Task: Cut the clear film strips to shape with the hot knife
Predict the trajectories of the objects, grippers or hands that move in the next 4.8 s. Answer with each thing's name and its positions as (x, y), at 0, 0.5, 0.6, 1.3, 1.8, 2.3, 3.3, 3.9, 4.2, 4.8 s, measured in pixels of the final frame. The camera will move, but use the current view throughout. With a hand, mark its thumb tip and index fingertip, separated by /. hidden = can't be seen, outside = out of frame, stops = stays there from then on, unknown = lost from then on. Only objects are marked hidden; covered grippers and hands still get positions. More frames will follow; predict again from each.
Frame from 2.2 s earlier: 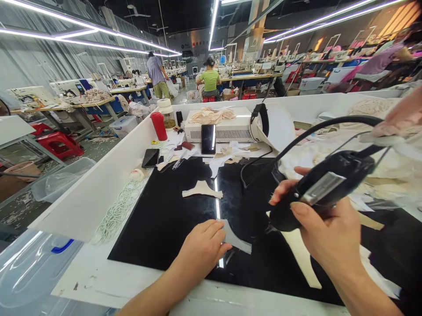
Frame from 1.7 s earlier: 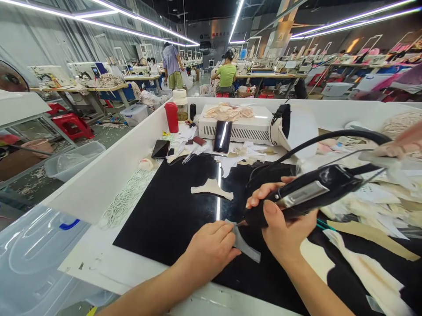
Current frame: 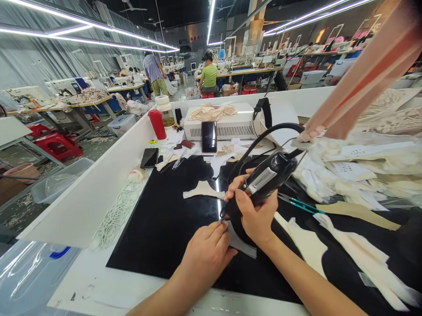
black corded hot knife: (262, 183) (262, 180) (262, 180) (263, 180) (267, 179) (262, 179) (360, 228) (351, 228) (342, 230) (347, 232)
translucent Y-shaped film piece: (234, 237) (231, 235) (231, 234) (231, 234) (231, 233) (231, 233) (223, 227) (222, 226) (222, 226) (224, 228)
left hand: (236, 250)/(231, 238) (234, 248)/(232, 243) (234, 248)/(231, 242) (234, 250)/(231, 239) (235, 250)/(230, 238) (235, 251)/(230, 237) (248, 257)/(250, 246) (246, 256)/(248, 250) (245, 257)/(248, 252) (240, 254)/(244, 247)
right hand: (233, 188)/(249, 181) (233, 187)/(250, 179) (233, 187)/(250, 179) (234, 186)/(252, 177) (236, 185)/(254, 176) (234, 184)/(251, 176) (297, 235)/(311, 209) (293, 234)/(309, 209) (290, 231)/(304, 211) (288, 238)/(304, 215)

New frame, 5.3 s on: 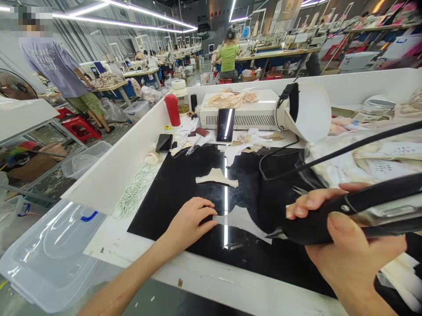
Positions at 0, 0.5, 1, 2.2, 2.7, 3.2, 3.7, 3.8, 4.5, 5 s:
black corded hot knife: (369, 211) (282, 182) (259, 181) (319, 183) (303, 183) (298, 186) (294, 195) (294, 195) (312, 195) (331, 187)
translucent Y-shaped film piece: (241, 219) (231, 223) (226, 222) (239, 224) (243, 225) (238, 225) (237, 228) (236, 229) (236, 223) (229, 210)
left hand: (215, 221)/(217, 216) (215, 227)/(218, 217) (207, 213)/(212, 211) (221, 228)/(225, 231) (226, 241)/(239, 215) (227, 246)/(239, 216) (226, 247)/(239, 215) (227, 248)/(239, 214) (225, 243)/(232, 226) (206, 193)/(210, 197)
right hand: (322, 211)/(340, 189) (243, 190)/(259, 174) (226, 189)/(241, 173) (265, 187)/(290, 172) (258, 189)/(280, 173) (254, 190)/(272, 177) (253, 199)/(270, 183) (252, 200)/(269, 184) (262, 202)/(278, 183) (281, 192)/(300, 176)

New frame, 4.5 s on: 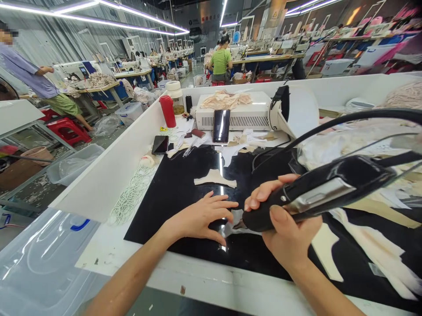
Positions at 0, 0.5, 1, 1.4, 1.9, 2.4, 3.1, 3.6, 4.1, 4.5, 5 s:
black corded hot knife: (315, 194) (333, 185) (305, 175) (303, 177) (314, 189) (329, 204) (359, 183) (331, 197) (337, 197) (333, 191) (334, 204)
translucent Y-shaped film piece: (237, 224) (229, 212) (231, 216) (231, 218) (232, 218) (233, 218) (243, 220) stops
left hand: (227, 245)/(233, 227) (206, 195)/(209, 198) (243, 240)/(241, 210) (243, 243)/(242, 208) (245, 243)/(244, 207) (245, 242)/(243, 209) (237, 222)/(240, 225) (240, 233)/(245, 226) (240, 233)/(244, 224) (240, 234)/(247, 224) (242, 245)/(249, 230)
right hand: (267, 203)/(280, 182) (284, 192)/(301, 175) (263, 183)/(280, 169) (264, 184)/(280, 171) (268, 194)/(284, 179) (281, 210)/(295, 189) (302, 187)/(325, 174) (282, 205)/(297, 186) (284, 205)/(300, 185) (285, 198)/(302, 181) (281, 210)/(297, 191)

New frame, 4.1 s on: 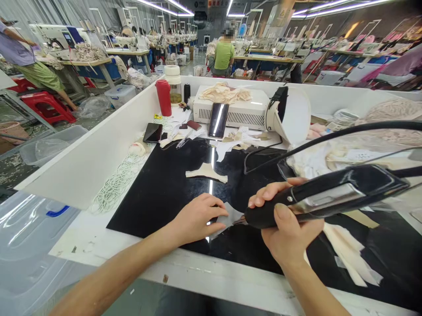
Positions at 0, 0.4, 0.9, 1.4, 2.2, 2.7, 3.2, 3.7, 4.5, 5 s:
black corded hot knife: (323, 197) (320, 191) (320, 204) (316, 214) (347, 199) (366, 196) (343, 199) (362, 197) (362, 190) (362, 190)
translucent Y-shaped film piece: (228, 216) (231, 215) (230, 215) (229, 217) (232, 221) (233, 220) (233, 220) (235, 220) (229, 222) (221, 222)
left hand: (225, 226)/(229, 217) (225, 227)/(232, 218) (226, 237)/(234, 223) (225, 247)/(234, 225) (230, 251)/(239, 223) (229, 250)/(239, 224) (228, 249)/(238, 223) (228, 248)/(238, 223) (218, 218)/(220, 217) (219, 217)/(222, 214)
right hand: (273, 202)/(289, 183) (274, 195)/(291, 180) (269, 206)/(286, 189) (266, 219)/(279, 198) (290, 199)/(307, 185) (302, 197)/(320, 184) (288, 197)/(305, 185) (303, 195)/(323, 184) (318, 215)/(334, 212) (230, 213)/(228, 211)

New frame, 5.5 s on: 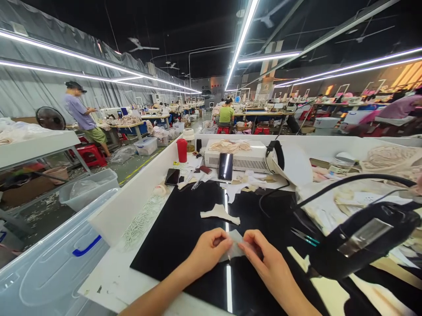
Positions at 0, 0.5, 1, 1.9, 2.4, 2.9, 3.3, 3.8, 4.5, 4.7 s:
translucent Y-shaped film piece: (234, 244) (220, 208) (219, 210) (221, 208) stops
left hand: (233, 241)/(228, 249) (216, 206)/(215, 206) (213, 208)/(213, 212) (211, 206)/(210, 207) (235, 224)/(234, 223) (317, 296)/(315, 298) (312, 302)/(315, 298) (312, 301)/(313, 301) (309, 301)/(319, 300) (311, 303)/(319, 301)
right hand: (242, 243)/(244, 248) (227, 208)/(224, 214) (225, 211)/(224, 217) (219, 258)/(222, 257) (322, 297)/(319, 300) (323, 300)/(314, 298) (337, 311)/(321, 308) (336, 306)/outside (342, 304)/(332, 310) (344, 301)/(339, 308)

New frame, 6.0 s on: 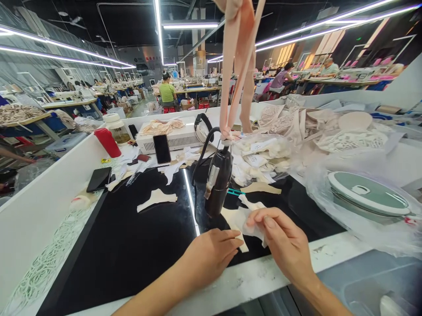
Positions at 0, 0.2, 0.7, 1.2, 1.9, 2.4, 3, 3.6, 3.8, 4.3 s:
translucent Y-shaped film piece: (251, 225) (255, 216) (225, 249) (184, 253) (165, 249) (173, 239) (178, 233) stops
left hand: (235, 249)/(245, 246) (236, 244)/(238, 238) (220, 231)/(226, 245) (184, 237)/(183, 240) (164, 237)/(162, 240) (166, 229)/(170, 228) (170, 232)/(176, 225) (169, 235)/(175, 226) stops
right hand: (265, 219)/(255, 224) (283, 220)/(273, 224) (233, 241)/(228, 253) (206, 244)/(203, 244) (190, 248)/(190, 256) (200, 240)/(195, 236) (261, 212)/(257, 212) (278, 229)/(272, 228) (277, 230)/(272, 225) (274, 226)/(269, 227)

